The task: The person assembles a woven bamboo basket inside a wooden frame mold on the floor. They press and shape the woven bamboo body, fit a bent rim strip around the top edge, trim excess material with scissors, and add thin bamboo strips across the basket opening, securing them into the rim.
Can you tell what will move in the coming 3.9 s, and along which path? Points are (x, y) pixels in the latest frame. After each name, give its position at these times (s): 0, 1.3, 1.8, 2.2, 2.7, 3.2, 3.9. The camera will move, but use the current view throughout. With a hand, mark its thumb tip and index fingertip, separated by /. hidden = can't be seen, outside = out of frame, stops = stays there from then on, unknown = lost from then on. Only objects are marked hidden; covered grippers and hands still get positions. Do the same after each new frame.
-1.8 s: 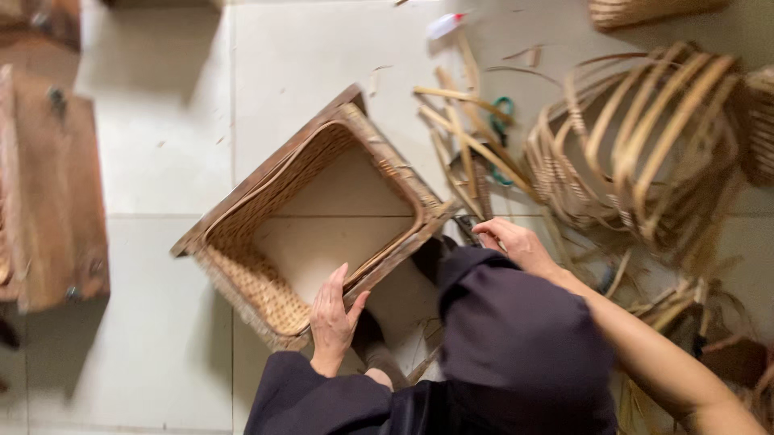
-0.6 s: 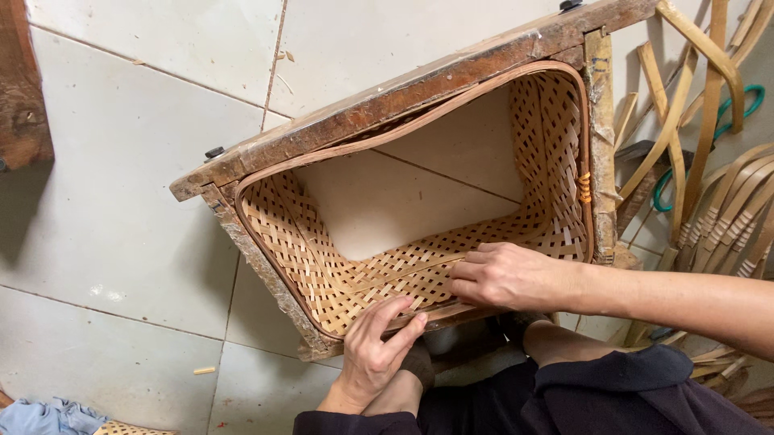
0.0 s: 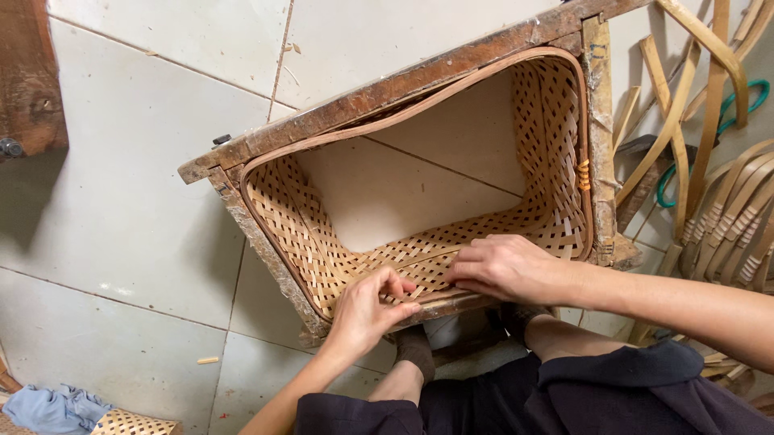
bent bamboo rim hoop: hidden outside outside hidden outside (481, 266) (422, 239)
wooden frame mold with woven basket: (417, 184) (380, 204) (422, 226) stops
left hand: (415, 309)/(399, 296) (398, 308)/(389, 285) (395, 313)/(401, 307) outside (326, 389)/(320, 327) (367, 316)/(364, 299) (377, 315)/(349, 293)
right hand: (463, 289)/(450, 276) outside outside outside (528, 366)/(523, 368) (444, 281)/(399, 267) (433, 287)/(398, 275)

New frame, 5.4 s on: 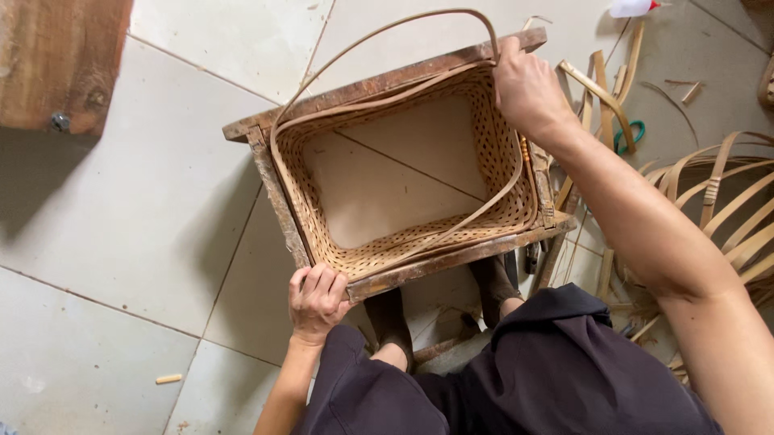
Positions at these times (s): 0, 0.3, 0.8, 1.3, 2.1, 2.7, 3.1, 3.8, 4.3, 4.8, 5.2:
bent bamboo rim hoop: (399, 145) (396, 141) (398, 156) (402, 164) (397, 177) (393, 176) (399, 177) (396, 185) (399, 181) (400, 178) (393, 178)
wooden frame mold with woven basket: (405, 169) (405, 167) (406, 169) (407, 172) (398, 185) (393, 184) (400, 184) (393, 192) (399, 188) (399, 186) (391, 183)
left hand: (352, 292)/(343, 275) (362, 290)/(343, 277) (363, 291)/(342, 277) (351, 287)/(342, 276) (360, 295)/(339, 278) (362, 295)/(338, 280) (363, 296)/(341, 281) (379, 309)/(355, 300) (378, 312)/(356, 296) (377, 310)/(357, 297) (377, 300)/(357, 293)
right hand: (518, 62)/(510, 62) (516, 55)/(508, 63) (507, 132)/(526, 109) (528, 233)/(510, 211) (513, 249)/(504, 224) (512, 234)/(506, 228) (505, 248)/(509, 228) (439, 262)/(434, 255) (513, 240)/(523, 228) (548, 280)/(525, 243) (357, 85)/(340, 81)

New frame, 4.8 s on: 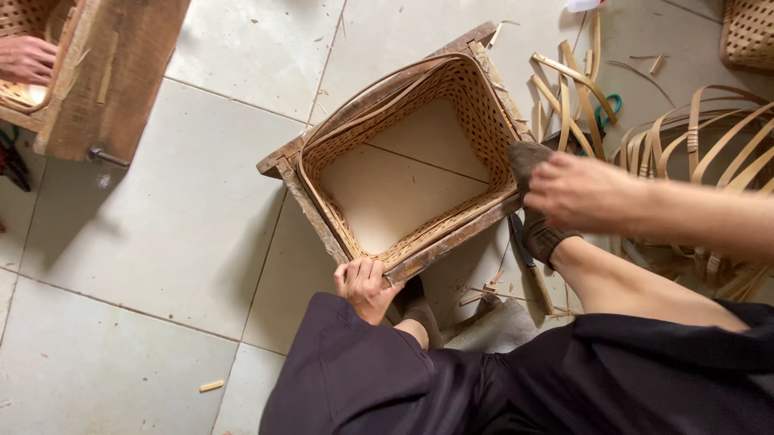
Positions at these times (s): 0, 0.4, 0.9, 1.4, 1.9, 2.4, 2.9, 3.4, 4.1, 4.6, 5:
bent bamboo rim hoop: (408, 157) (401, 154) (409, 163) (411, 165) (411, 167) (400, 169) (398, 179) (398, 179) (404, 185) (408, 174) (416, 167)
left hand: (402, 283)/(381, 269) (401, 270)/(381, 264) (304, 177)/(289, 182) (311, 179)/(291, 185) (310, 177)/(290, 184) (389, 144)/(395, 109) (393, 138)/(393, 115) (400, 145)/(398, 137) (397, 137)/(390, 136) (406, 135)/(390, 94) (422, 110)/(377, 78)
right hand: (554, 222)/(528, 193) (362, 80)/(348, 78) (386, 116)/(379, 113) (391, 136)/(391, 131) (387, 130)/(384, 129) (422, 117)/(410, 107) (510, 117)/(501, 106) (498, 103)/(500, 107) (590, 173)/(578, 156) (522, 211)/(512, 187) (433, 251)/(438, 239)

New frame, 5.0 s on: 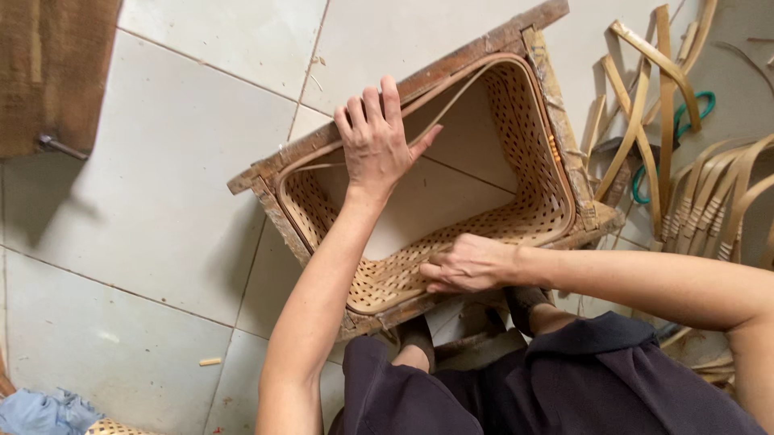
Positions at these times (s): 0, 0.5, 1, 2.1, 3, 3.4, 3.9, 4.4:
bent bamboo rim hoop: (423, 193) (421, 189) (420, 191) (410, 194) (409, 197) stops
left hand: (438, 122)/(382, 76) (436, 119)/(384, 81) (431, 110)/(384, 91) (416, 132)/(410, 128) (414, 139)/(410, 140) (411, 142)/(408, 143) (403, 147)/(397, 147) (400, 146)/(394, 147)
right hand: (433, 289)/(441, 271) (426, 282)/(435, 268) (421, 276)/(426, 260) (503, 75)/(489, 80) (501, 67)/(484, 67) (495, 74)/(475, 73) (618, 218)/(611, 211) (625, 188)/(624, 182)

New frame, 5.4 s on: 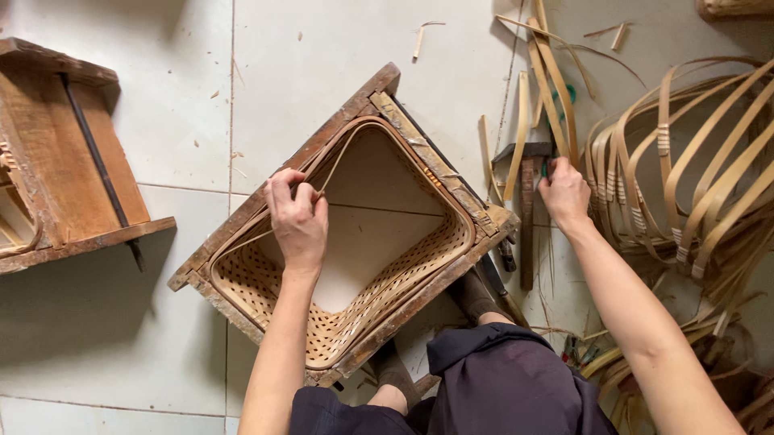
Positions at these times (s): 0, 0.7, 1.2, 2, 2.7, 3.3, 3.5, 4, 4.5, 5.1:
green-handled scissors: (556, 139) (595, 197) (515, 322) (424, 108) (428, 104) (424, 108) (415, 111) (401, 115) (417, 93) (435, 108)
right hand: (542, 173)/(552, 161) (648, 192)/(632, 194) (537, 292)/(522, 303) (412, 134)/(436, 83) (410, 130)/(445, 91) (404, 133)/(440, 101) (409, 135)/(435, 88) (397, 134)/(416, 89) (413, 114)/(430, 70) (416, 131)/(456, 106)

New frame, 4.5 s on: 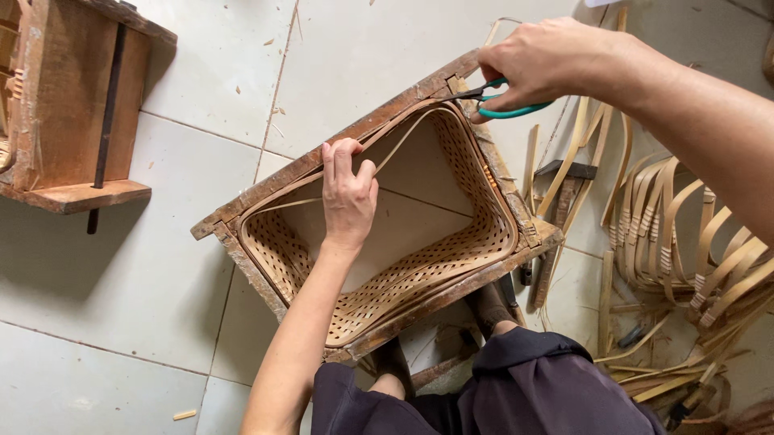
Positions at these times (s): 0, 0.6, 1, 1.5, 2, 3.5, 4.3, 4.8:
green-handled scissors: (486, 97) (503, 116) (485, 123) (481, 125) (480, 129) (473, 133) (476, 127) (472, 121)
right hand: (480, 117)/(505, 76) (481, 136)/(522, 118) (463, 128)/(502, 133) (462, 127)/(501, 136) (463, 133)/(498, 138) (467, 147)/(496, 116) (471, 146)/(498, 102) (468, 141)/(487, 99)

